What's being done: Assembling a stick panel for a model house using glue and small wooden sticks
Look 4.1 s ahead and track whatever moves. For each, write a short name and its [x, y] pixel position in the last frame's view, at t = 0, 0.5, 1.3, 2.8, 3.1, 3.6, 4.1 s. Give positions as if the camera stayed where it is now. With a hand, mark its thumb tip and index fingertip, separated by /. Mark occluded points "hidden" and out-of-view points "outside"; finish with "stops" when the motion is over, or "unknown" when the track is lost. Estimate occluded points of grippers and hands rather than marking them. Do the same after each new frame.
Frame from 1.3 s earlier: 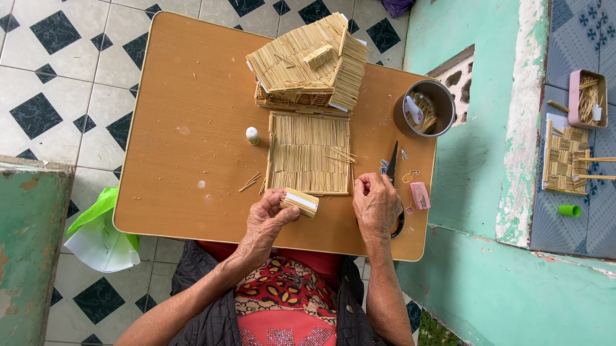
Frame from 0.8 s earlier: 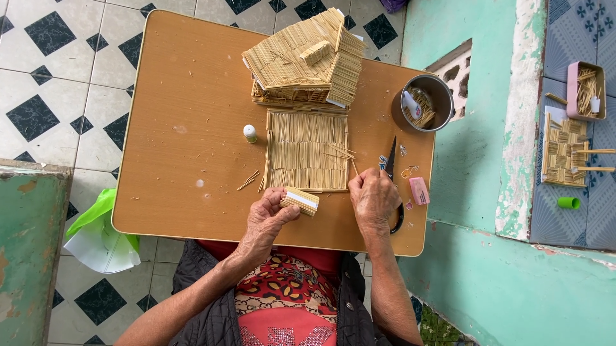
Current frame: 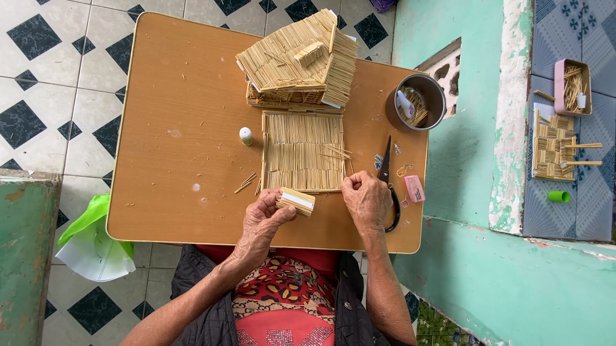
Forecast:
thin wooden stick: hidden hidden hidden hidden [341, 154] [343, 161] [325, 197]
right hand: [349, 182]/[351, 189] [347, 181]/[349, 187] [353, 177]/[357, 178] [349, 156]/[351, 162] [347, 157]/[352, 162] [349, 161]/[352, 167] [334, 196]/[334, 202]

